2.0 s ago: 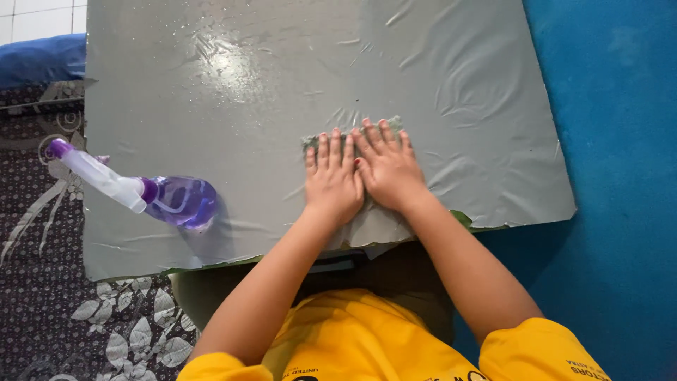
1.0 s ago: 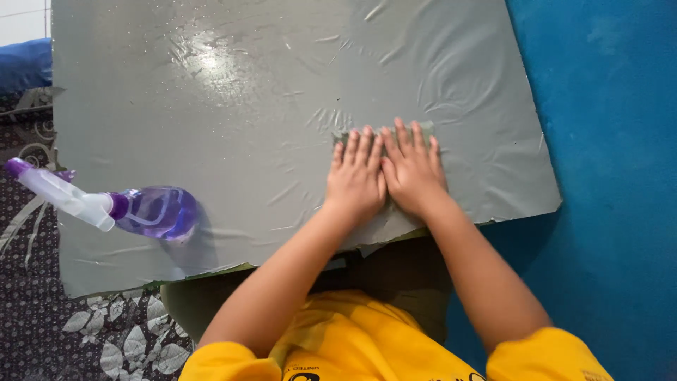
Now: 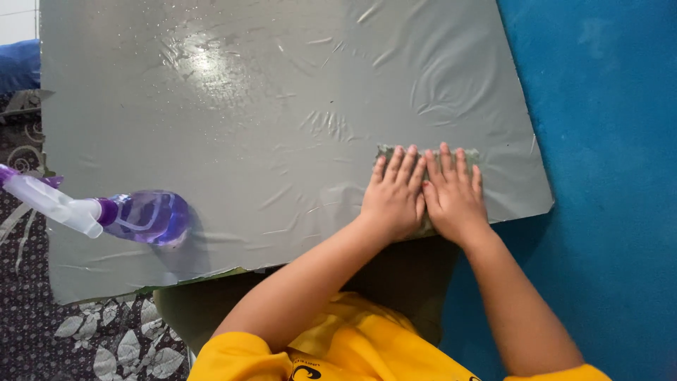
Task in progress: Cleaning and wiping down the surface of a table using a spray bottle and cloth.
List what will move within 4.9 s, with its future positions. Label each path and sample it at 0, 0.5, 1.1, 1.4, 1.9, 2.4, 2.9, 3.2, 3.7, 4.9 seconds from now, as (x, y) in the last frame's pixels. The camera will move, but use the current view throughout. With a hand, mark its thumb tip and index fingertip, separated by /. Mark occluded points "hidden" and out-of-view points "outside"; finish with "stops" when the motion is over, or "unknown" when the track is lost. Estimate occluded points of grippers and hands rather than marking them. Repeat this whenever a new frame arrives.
green cloth: (425, 184) (370, 151) (335, 203) (309, 177) (297, 188) (286, 199) (271, 178) (271, 215) (274, 192) (351, 141)
left hand: (423, 195)/(421, 157) (368, 157)/(362, 123) (338, 220)/(328, 183) (315, 189)/(303, 154) (305, 196)/(292, 163) (301, 212)/(287, 178) (285, 186)/(269, 155) (289, 226)/(272, 195) (290, 202)/(271, 170) (354, 151)/(345, 117)
right hand: (428, 185)/(432, 152) (373, 149)/(374, 115) (341, 212)/(339, 176) (316, 181)/(311, 145) (309, 189)/(305, 156) (303, 203)/(295, 169) (286, 180)/(278, 148) (291, 218)/(281, 185) (290, 196)/(279, 164) (358, 139)/(357, 109)

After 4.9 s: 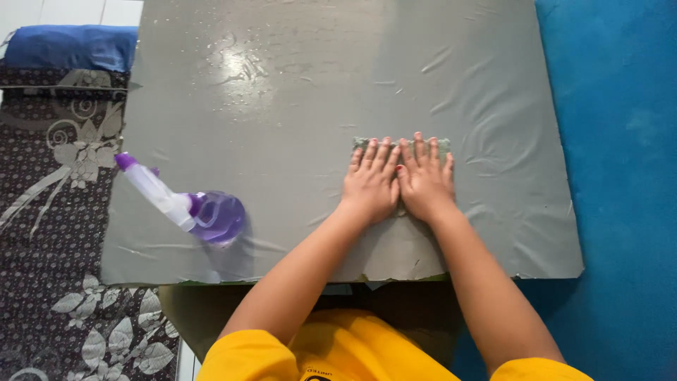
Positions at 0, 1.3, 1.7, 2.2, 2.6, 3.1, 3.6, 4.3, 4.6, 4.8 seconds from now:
purple spray bottle: (199, 207) (199, 207) (257, 204) (551, 206) (560, 216) (576, 244) stops
green cloth: (400, 171) (323, 216) (332, 210) (314, 243) (314, 243) (314, 243) (315, 221) (302, 225) (268, 211) (224, 200)
left hand: (396, 180)/(394, 146) (310, 252)/(302, 222) (322, 259)/(319, 231) (499, 283)/(515, 250) (496, 275)/(513, 244) (395, 253)/(402, 230) (303, 237)/(300, 218) (318, 239)/(298, 206) (285, 222)/(264, 193) (237, 208)/(214, 180)
right hand: (402, 169)/(406, 140) (217, 251)/(234, 168) (251, 233)/(267, 179) (511, 213)/(561, 196) (531, 217)/(573, 211) (433, 222)/(452, 206) (340, 236)/(345, 215) (320, 231)/(309, 202) (279, 215)/(265, 184) (231, 202)/(216, 173)

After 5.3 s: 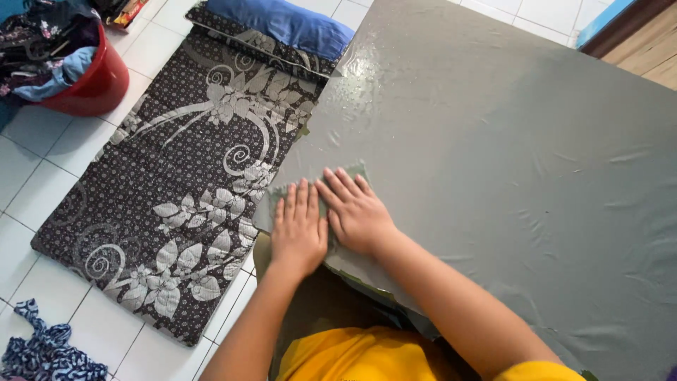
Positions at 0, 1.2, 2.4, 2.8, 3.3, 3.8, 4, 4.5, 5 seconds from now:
green cloth: (322, 205) (333, 121) (405, 112) (418, 146) (410, 207) (407, 201) (414, 178) (442, 142) (474, 163)
left hand: (323, 218)/(309, 185) (331, 127)/(320, 95) (401, 115)/(398, 86) (412, 150)/(409, 119) (403, 212)/(403, 181) (401, 212)/(399, 178) (410, 184)/(407, 152) (438, 145)/(436, 115) (469, 168)/(469, 138)
right hand: (331, 213)/(320, 181) (335, 125)/(333, 96) (407, 114)/(414, 86) (417, 150)/(425, 122) (412, 214)/(416, 182) (408, 211)/(411, 179) (414, 184)/(419, 153) (441, 145)/(449, 119) (471, 169)/(484, 143)

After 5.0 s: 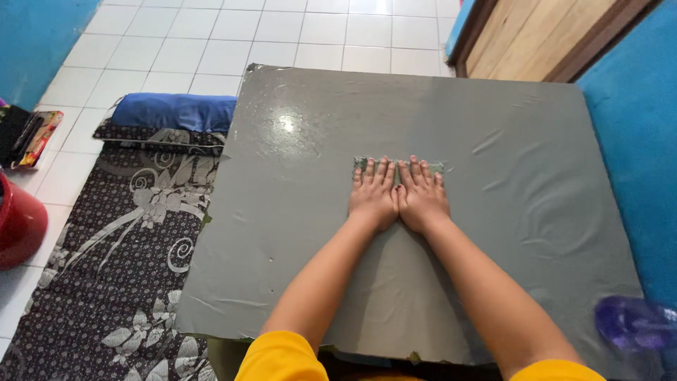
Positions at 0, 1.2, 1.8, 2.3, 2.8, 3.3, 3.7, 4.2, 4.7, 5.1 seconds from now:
green cloth: (397, 183) (406, 220) (442, 252) (506, 234) (508, 227) (506, 194) (499, 182) (466, 240) (439, 188) (434, 210)
left hand: (397, 188)/(389, 161) (406, 226)/(400, 196) (440, 258)/(439, 227) (508, 236)/(513, 211) (507, 230)/(512, 204) (508, 194)/(512, 170) (503, 182)/(504, 159) (463, 247)/(469, 219) (438, 191)/(438, 165) (431, 216)/(430, 187)
right hand: (400, 188)/(404, 161) (411, 224)/(414, 196) (446, 259)/(453, 229) (506, 234)/(525, 215) (508, 228)/(527, 208) (507, 192)/(524, 173) (502, 179)/(519, 159) (464, 244)/(476, 216) (440, 186)/(447, 161) (435, 211)/(441, 183)

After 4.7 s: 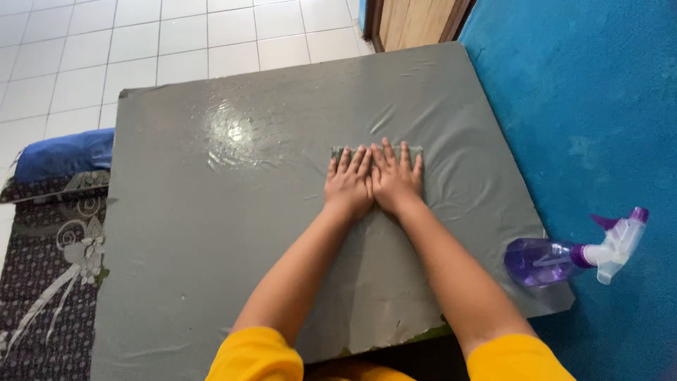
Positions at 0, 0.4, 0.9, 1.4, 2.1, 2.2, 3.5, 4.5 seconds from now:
green cloth: (373, 171) (371, 194) (363, 285) (334, 239) (310, 286) (307, 288) (222, 304) (245, 271)
left hand: (372, 174)/(368, 150) (368, 201)/(363, 173) (359, 298)/(352, 263) (330, 249)/(322, 218) (309, 299)/(297, 268) (305, 302)/(292, 270) (228, 311)/(206, 284) (249, 279)/(225, 254)
right hand: (375, 170)/(376, 143) (372, 195)/(373, 167) (366, 291)/(363, 257) (335, 242)/(331, 211) (314, 292)/(306, 259) (310, 295)/(302, 261) (222, 306)/(206, 277) (249, 275)/(238, 240)

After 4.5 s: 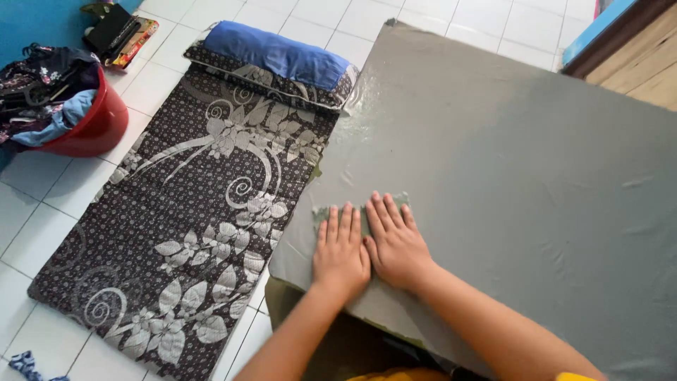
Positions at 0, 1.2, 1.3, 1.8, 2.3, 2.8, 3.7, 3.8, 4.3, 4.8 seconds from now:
green cloth: (364, 233) (418, 268) (415, 265) (426, 176) (440, 276) (473, 228) (498, 306) (515, 297) (564, 271) (557, 311)
left hand: (363, 242)/(352, 208) (414, 283)/(411, 244) (411, 280)/(410, 242) (425, 183)/(421, 153) (435, 289)/(437, 251) (470, 237)/(474, 205) (495, 317)/(505, 281) (512, 307)/(523, 272) (563, 274)/(577, 246) (552, 316)/(571, 289)
right hand: (367, 239)/(371, 203) (422, 278)/(429, 242) (418, 274)/(424, 238) (429, 182)/(442, 156) (441, 285)/(454, 251) (475, 233)/(489, 205) (496, 312)/(518, 284) (511, 303)/(534, 275) (565, 271)/(595, 255) (548, 312)/(582, 295)

